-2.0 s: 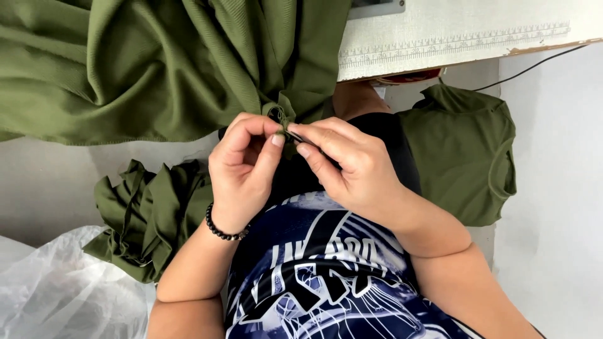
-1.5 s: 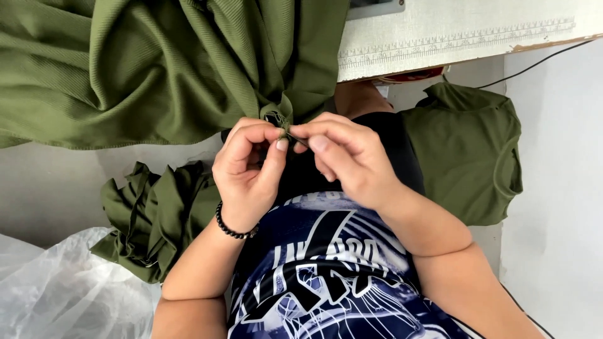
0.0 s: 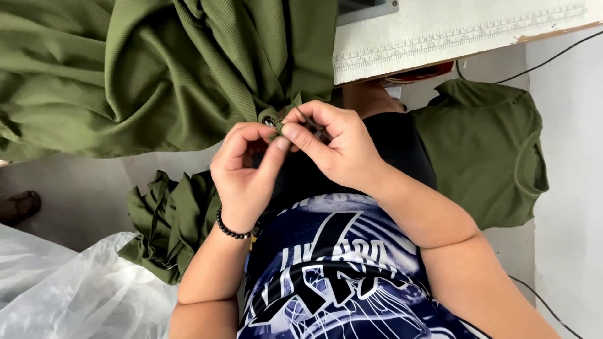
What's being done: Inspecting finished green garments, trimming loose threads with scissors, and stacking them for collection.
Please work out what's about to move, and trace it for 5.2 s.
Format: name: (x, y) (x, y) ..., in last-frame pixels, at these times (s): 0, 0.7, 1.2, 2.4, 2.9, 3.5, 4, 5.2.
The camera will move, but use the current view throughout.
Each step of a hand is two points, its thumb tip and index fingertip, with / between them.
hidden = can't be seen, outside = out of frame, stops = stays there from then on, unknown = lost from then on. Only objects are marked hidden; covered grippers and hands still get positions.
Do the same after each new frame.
black thread snips: (316, 130) (317, 128) (314, 132) (302, 123) (299, 120) (300, 120) (304, 125) (310, 153)
olive green shirt: (184, 73) (178, 78) (172, 75) (166, 71) (167, 73) (166, 72) (163, 77) (154, 94)
left hand: (285, 140)/(273, 133) (280, 148)/(273, 121) (258, 143)/(260, 134) (267, 139)/(246, 118) (274, 143)/(249, 117) (264, 143)/(244, 127) (263, 158)/(243, 132) (256, 161)/(241, 150)
right hand: (288, 124)/(286, 128) (296, 131)/(293, 133) (283, 145)/(280, 134) (272, 136)/(270, 130) (273, 135)/(272, 131) (269, 141)/(297, 130) (267, 149)/(298, 132) (268, 159)/(288, 140)

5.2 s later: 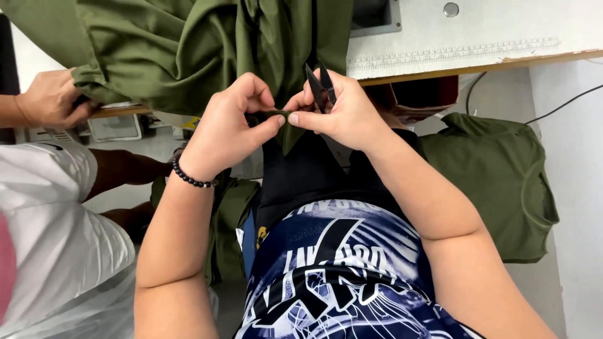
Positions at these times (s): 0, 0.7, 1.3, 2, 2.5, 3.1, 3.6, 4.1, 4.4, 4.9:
black thread snips: (321, 90) (323, 94) (406, 8) (415, 5) outside (432, 12) (432, 12) (432, 12) (432, 12) (436, 4)
olive green shirt: (217, 52) (209, 40) (225, 33) (241, 18) (221, 13) outside (215, 12) outside outside outside
left hand: (279, 121)/(269, 108) (234, 121)/(232, 108) (131, 32)/(131, 34) (166, 35)/(165, 38) (173, 42)/(170, 39) (262, 118)/(261, 98) (274, 124)/(276, 103) outside outside outside
right hand: (288, 119)/(306, 105) (294, 111)/(304, 95) (389, 15)/outside (399, 1)/outside (416, 10)/(433, 0) (289, 118)/(282, 71) (297, 131)/(296, 108) (372, 22)/(376, 16) (363, 34)/(368, 30) (437, 20)/(456, 2)

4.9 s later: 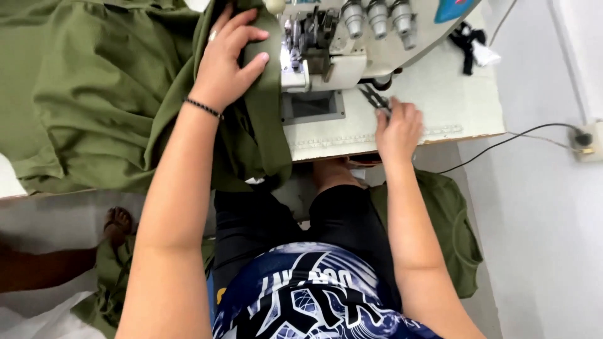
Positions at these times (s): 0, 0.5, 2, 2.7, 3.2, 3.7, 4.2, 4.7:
black thread snips: (376, 99) (376, 116) (395, 100) (387, 110) (390, 114) stops
olive green shirt: (141, 99) (136, 109) (162, 245) (187, 294) stops
olive green shirt: hidden hidden hidden (132, 104) (184, 127) (169, 109) (141, 102) (196, 101)
left hand: (265, 56)/(263, 38) (250, 69)/(246, 71) (51, 221)/(44, 217) (134, 99)/(114, 83) (219, 229)/(105, 187) unknown
right hand: (378, 110)/(391, 98) (374, 110)/(360, 106) (385, 92)/(391, 89) (384, 107)/(390, 99) (308, 213)/(331, 196) (315, 112)/(313, 91) (295, 129)/(307, 107) (280, 153)/(277, 122)

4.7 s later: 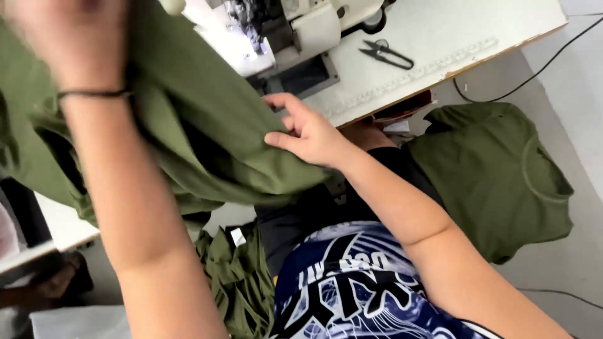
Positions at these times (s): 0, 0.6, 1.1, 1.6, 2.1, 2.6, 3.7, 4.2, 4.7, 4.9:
olive green shirt: (236, 282) (236, 282) (236, 282) (236, 282) (236, 282) (243, 276) (219, 306) (239, 286) stops
olive green shirt: (179, 118) (144, 118) (139, 121) (155, 135) (135, 113) (265, 164) (280, 145) stops
green ribbed fabric strip: hidden hidden hidden hidden hidden hidden (262, 238) (296, 146) (284, 199) (278, 228)
left hand: (134, 6)/(128, 18) (237, 75)/(244, 57) (229, 33)/(219, 47) (222, 84)/(231, 79) (226, 61)/(221, 72) (230, 257)/(224, 260) (224, 299)/(223, 276) (291, 307)/(283, 305) (263, 324)/(265, 317) (244, 294)/(225, 288)
right hand: (270, 141)/(262, 111) (272, 132)/(262, 104) (270, 101)/(256, 85) (242, 152)/(229, 148) (215, 156)/(196, 141) (314, 154)/(311, 148) (298, 241)/(270, 233) (374, 117)/(379, 120) outside (280, 312)/(262, 298)

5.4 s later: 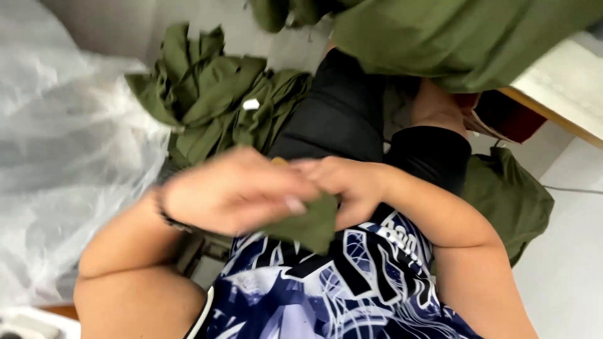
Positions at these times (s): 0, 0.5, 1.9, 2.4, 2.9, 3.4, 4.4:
olive green shirt: (443, 38) (443, 38) outside outside outside outside outside
green ribbed fabric strip: (306, 221) outside (544, 54) (539, 63) outside (598, 17) (442, 148)
left hand: (298, 208)/(319, 205) outside (540, 21)/outside (526, 36)/(535, 2) (532, 5)/(481, 28) (541, 28)/(512, 28) (439, 193)/(424, 171)
right hand: (327, 229)/(295, 216) outside/(600, 50) (560, 70)/outside (562, 77)/outside outside outside (470, 115)/(457, 104)

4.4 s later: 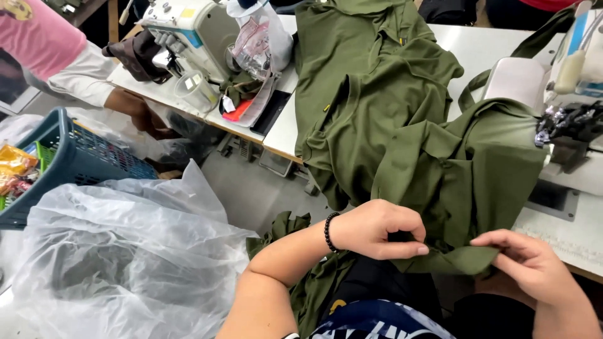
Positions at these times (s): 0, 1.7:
olive green shirt: (452, 179) (412, 169)
left hand: (422, 252)/(415, 244) (382, 108)/(366, 70)
right hand: (488, 253)/(474, 246) (503, 96)/(515, 105)

